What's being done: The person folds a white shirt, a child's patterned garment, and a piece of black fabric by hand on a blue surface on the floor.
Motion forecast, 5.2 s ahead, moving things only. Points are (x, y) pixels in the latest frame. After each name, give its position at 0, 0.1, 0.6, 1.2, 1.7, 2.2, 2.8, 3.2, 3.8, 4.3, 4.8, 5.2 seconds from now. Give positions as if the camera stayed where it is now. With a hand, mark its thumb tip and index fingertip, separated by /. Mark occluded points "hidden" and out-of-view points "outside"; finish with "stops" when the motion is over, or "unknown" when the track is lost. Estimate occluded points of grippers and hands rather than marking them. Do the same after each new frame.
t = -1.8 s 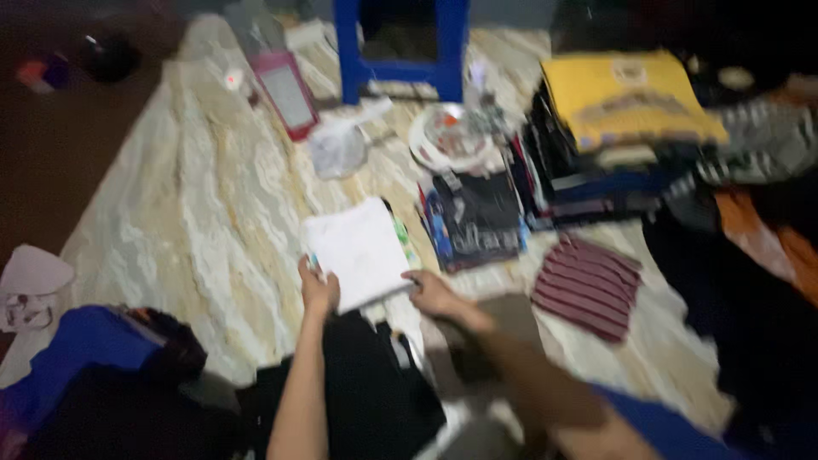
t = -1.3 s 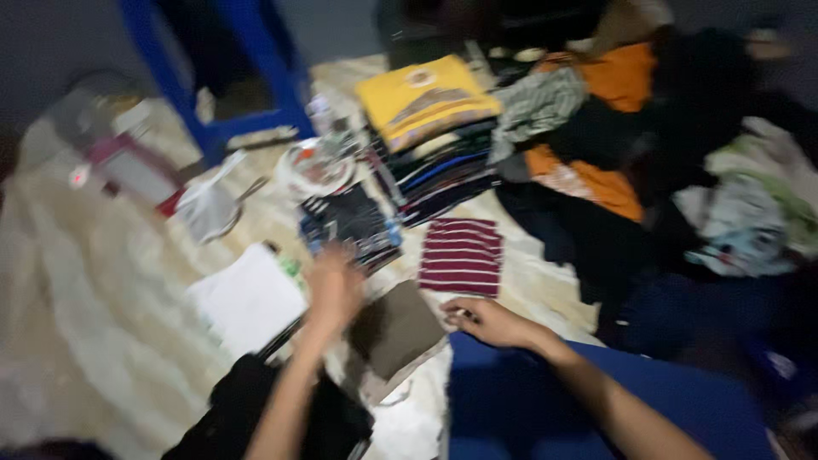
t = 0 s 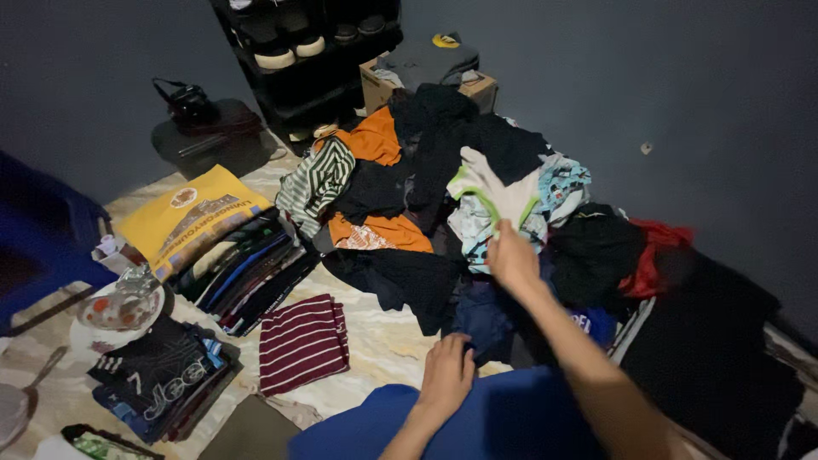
child's patterned top with green trim: (496, 194) (489, 203) (451, 328) (466, 458) outside (498, 438) (484, 426) outside (470, 459) (443, 436) outside (433, 444)
left hand: (469, 352)/(466, 339) (459, 345)/(459, 337) (421, 326)/(462, 330) (412, 409)/(447, 407) (356, 415)/(335, 401) (442, 408)/(438, 402) (412, 368)/(425, 372) outside (403, 386)/(404, 389) (292, 385)/(313, 387) (465, 394)/(452, 406) (314, 324)/(322, 355)
right hand: (493, 241)/(502, 228) (484, 259)/(494, 245) (424, 457)/(429, 441) (537, 407)/(504, 388) (555, 399)/(547, 371) (580, 391)/(574, 381) (557, 413)/(544, 396) (480, 413)/(468, 398) (461, 452)/(461, 448) (580, 374)/(591, 379) (489, 408)/(484, 383) (580, 314)/(575, 301)

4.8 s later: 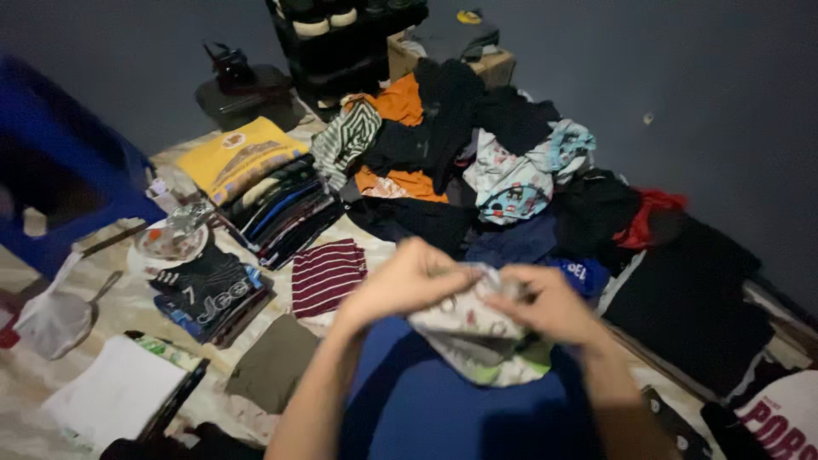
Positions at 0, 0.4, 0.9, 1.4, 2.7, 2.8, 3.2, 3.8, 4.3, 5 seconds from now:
child's patterned top with green trim: (479, 330) (445, 295) (458, 264) (466, 255) (417, 286) (425, 330) (457, 381) (455, 380) (459, 377) (458, 385)
left hand: (472, 281)/(460, 298) (359, 208)/(362, 238) (286, 168)/(318, 190) (319, 161)/(326, 185) (353, 354)/(361, 328) (429, 451)/(443, 419) (388, 362)/(390, 346) (329, 333)/(325, 335) (332, 320)/(327, 326) (376, 301)/(359, 316)
right hand: (490, 310)/(487, 294) (573, 241)/(570, 229) (597, 227)/(587, 233) (656, 182)/(658, 209) (569, 246)/(573, 224) (557, 287)/(552, 275) (512, 341)/(506, 332) (467, 360)/(464, 336) stops

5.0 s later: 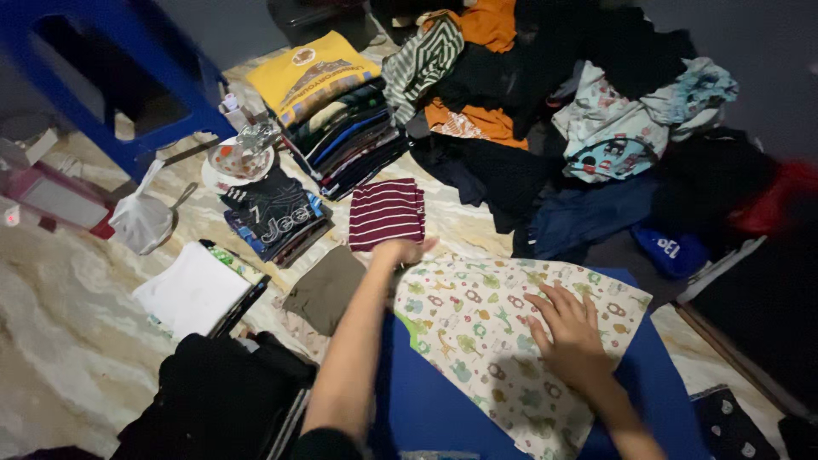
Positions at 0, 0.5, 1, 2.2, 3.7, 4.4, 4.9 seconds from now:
child's patterned top with green trim: (514, 339) (513, 334) (522, 325) (552, 215) (501, 312) (498, 313) (501, 305)
left hand: (438, 241)/(418, 253) (444, 223)/(434, 223) (435, 384)/(454, 344) (422, 182)/(422, 170) (383, 333)/(383, 340) (476, 315)/(459, 291) (479, 250)/(453, 260)
right hand: (530, 321)/(529, 296) (533, 325)/(529, 302) (498, 421)/(493, 384) (723, 174)/(720, 183) (620, 326)/(611, 319) (570, 323)/(579, 287) (546, 256)/(561, 253)

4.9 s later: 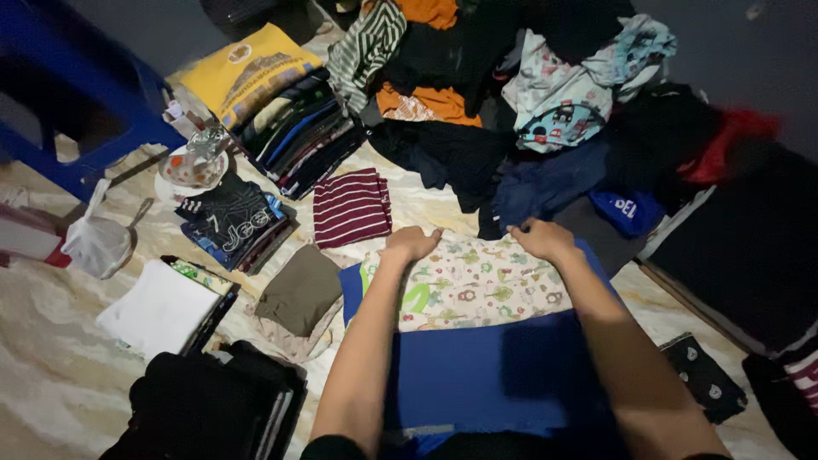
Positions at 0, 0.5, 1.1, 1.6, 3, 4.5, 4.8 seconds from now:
child's patterned top with green trim: (470, 284) (476, 275) (481, 294) (483, 292) (473, 289) (496, 288) (524, 285)
left hand: (443, 232)/(420, 244) (443, 234)/(434, 229) (420, 291)/(433, 279) (417, 275)/(423, 261) (417, 266)/(405, 246) (424, 227)/(416, 217) (551, 226)/(523, 229)
right hand: (509, 229)/(525, 225) (528, 220)/(525, 208) (576, 283)/(567, 274) (576, 254)/(571, 246) (542, 260)/(578, 260) (478, 303)/(477, 297) (573, 305)/(555, 302)

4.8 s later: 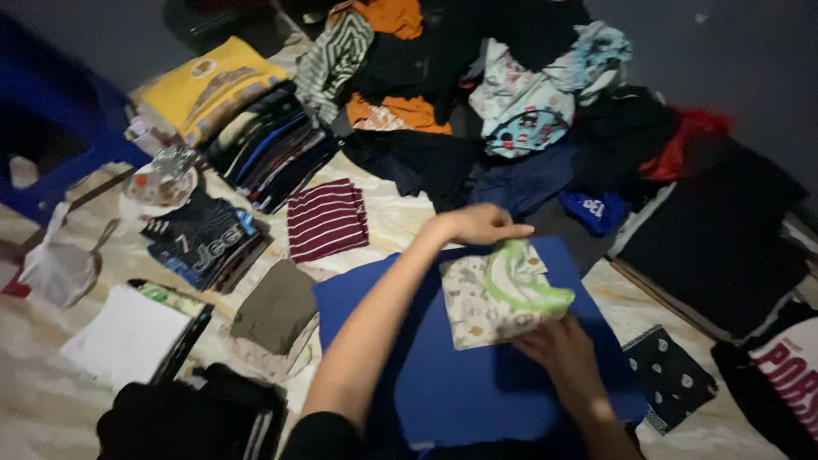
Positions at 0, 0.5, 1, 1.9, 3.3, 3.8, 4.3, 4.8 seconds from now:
child's patterned top with green trim: (501, 295) (507, 303) (504, 294) (223, 261) (192, 253) (179, 247) (187, 231) (187, 231)
left hand: (524, 237)/(498, 241) (514, 248)/(496, 255) (491, 271)/(482, 270) (205, 266)/(200, 262) (179, 275)/(183, 284) (151, 262)/(149, 265) (220, 243)/(198, 225) (294, 237)/(284, 228)
right hand: (548, 313)/(531, 311) (558, 328)/(547, 359) (501, 328)/(485, 317) (245, 249)/(238, 241) (233, 240)/(238, 229) (217, 240)/(221, 227) (216, 246)/(207, 232) (333, 208)/(320, 197)

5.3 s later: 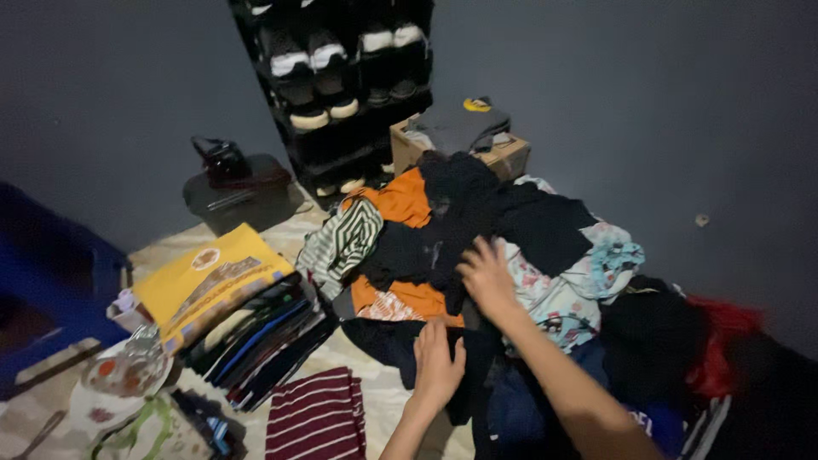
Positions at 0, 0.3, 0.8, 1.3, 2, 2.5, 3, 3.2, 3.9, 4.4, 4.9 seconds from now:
black fabric garment: (458, 236) (467, 280) (471, 441) outside outside outside outside outside outside outside outside
left hand: (460, 341)/(446, 319) (459, 339)/(440, 310) (393, 440)/(400, 411) outside outside outside outside outside outside outside outside
right hand: (465, 280)/(459, 264) (452, 347)/(446, 326) (557, 418)/(534, 375) outside outside outside outside outside outside outside outside

